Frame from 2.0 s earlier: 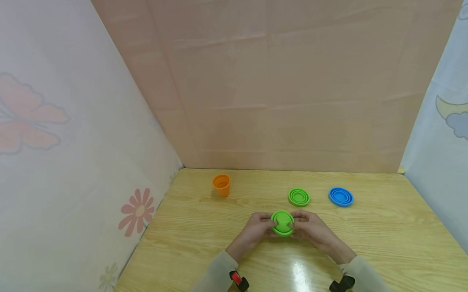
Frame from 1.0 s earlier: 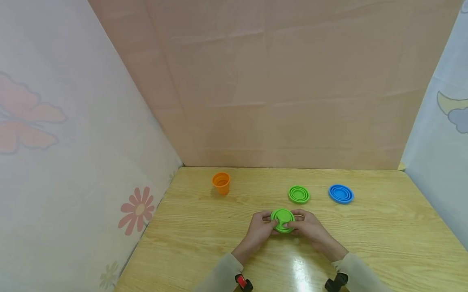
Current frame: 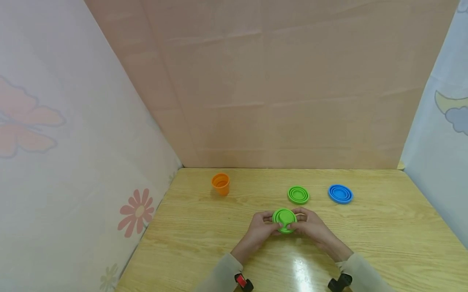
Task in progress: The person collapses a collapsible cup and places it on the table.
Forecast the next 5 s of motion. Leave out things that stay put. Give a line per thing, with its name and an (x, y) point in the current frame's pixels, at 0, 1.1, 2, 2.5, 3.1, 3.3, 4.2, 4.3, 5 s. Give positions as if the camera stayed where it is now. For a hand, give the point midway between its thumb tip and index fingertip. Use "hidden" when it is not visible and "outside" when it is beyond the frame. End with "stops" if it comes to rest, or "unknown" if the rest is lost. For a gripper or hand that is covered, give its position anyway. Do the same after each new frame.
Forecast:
green collapsible cup: (284, 221) (281, 222) (279, 223) (280, 222) (282, 220) (277, 222) (280, 217) (279, 217) (275, 215)
left hand: (286, 223) (282, 223) (279, 226) (279, 225) (276, 221) (275, 223) (276, 218) (275, 217) (270, 215)
right hand: (293, 223) (287, 224) (287, 222) (288, 222) (293, 221) (291, 222) (290, 215) stops

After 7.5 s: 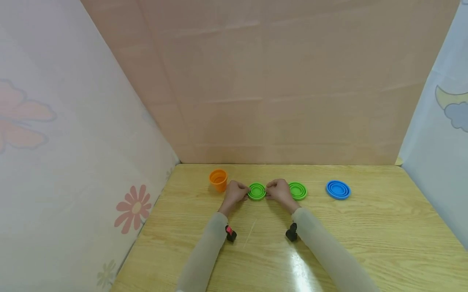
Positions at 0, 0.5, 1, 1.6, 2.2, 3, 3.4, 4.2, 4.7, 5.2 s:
orange collapsible cup: (219, 180) (219, 180) (219, 180) (219, 180) (218, 180) (221, 179) (231, 182) (262, 195) (278, 203) (279, 209)
left hand: (253, 192) (249, 198) (220, 199) (214, 185) (216, 182) (219, 182) (229, 184) (262, 198) (278, 205) (281, 209)
right hand: (270, 190) (265, 182) (243, 186) (231, 182) (224, 181) (227, 179) (236, 181) (271, 196) (289, 205) (293, 202)

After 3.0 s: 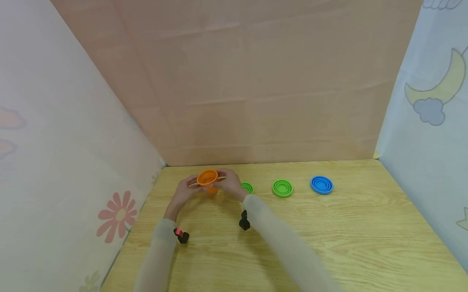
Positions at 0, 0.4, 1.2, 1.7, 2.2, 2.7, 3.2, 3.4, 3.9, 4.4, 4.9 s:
orange collapsible cup: (208, 180) (218, 182) (249, 194) (265, 201) (266, 207) (268, 213) (270, 212) (270, 211) (270, 210) (272, 213) (273, 216)
left hand: (207, 183) (217, 185) (249, 197) (265, 203) (268, 207) (269, 210) (266, 211) (262, 207) (267, 204) (270, 208) (274, 210)
right hand: (214, 180) (223, 182) (258, 194) (275, 202) (280, 200) (279, 207) (281, 206) (281, 206) (281, 208) (282, 209) (284, 214)

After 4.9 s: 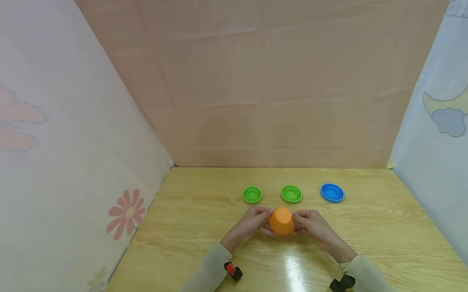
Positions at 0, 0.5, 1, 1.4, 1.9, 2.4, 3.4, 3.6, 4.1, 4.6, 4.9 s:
left hand: (282, 216) (281, 216) (280, 218) (279, 219) (279, 222) (273, 214) (276, 216) (276, 218) (277, 219) stops

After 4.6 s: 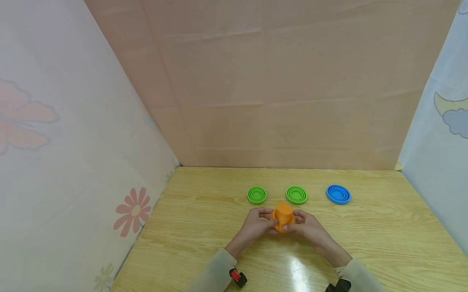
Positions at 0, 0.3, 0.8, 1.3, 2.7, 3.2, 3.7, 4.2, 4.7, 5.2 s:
orange collapsible cup: (283, 217) (284, 218) (285, 217) (285, 218) (283, 217) (283, 218) (284, 221) (283, 224) (283, 229) (281, 228)

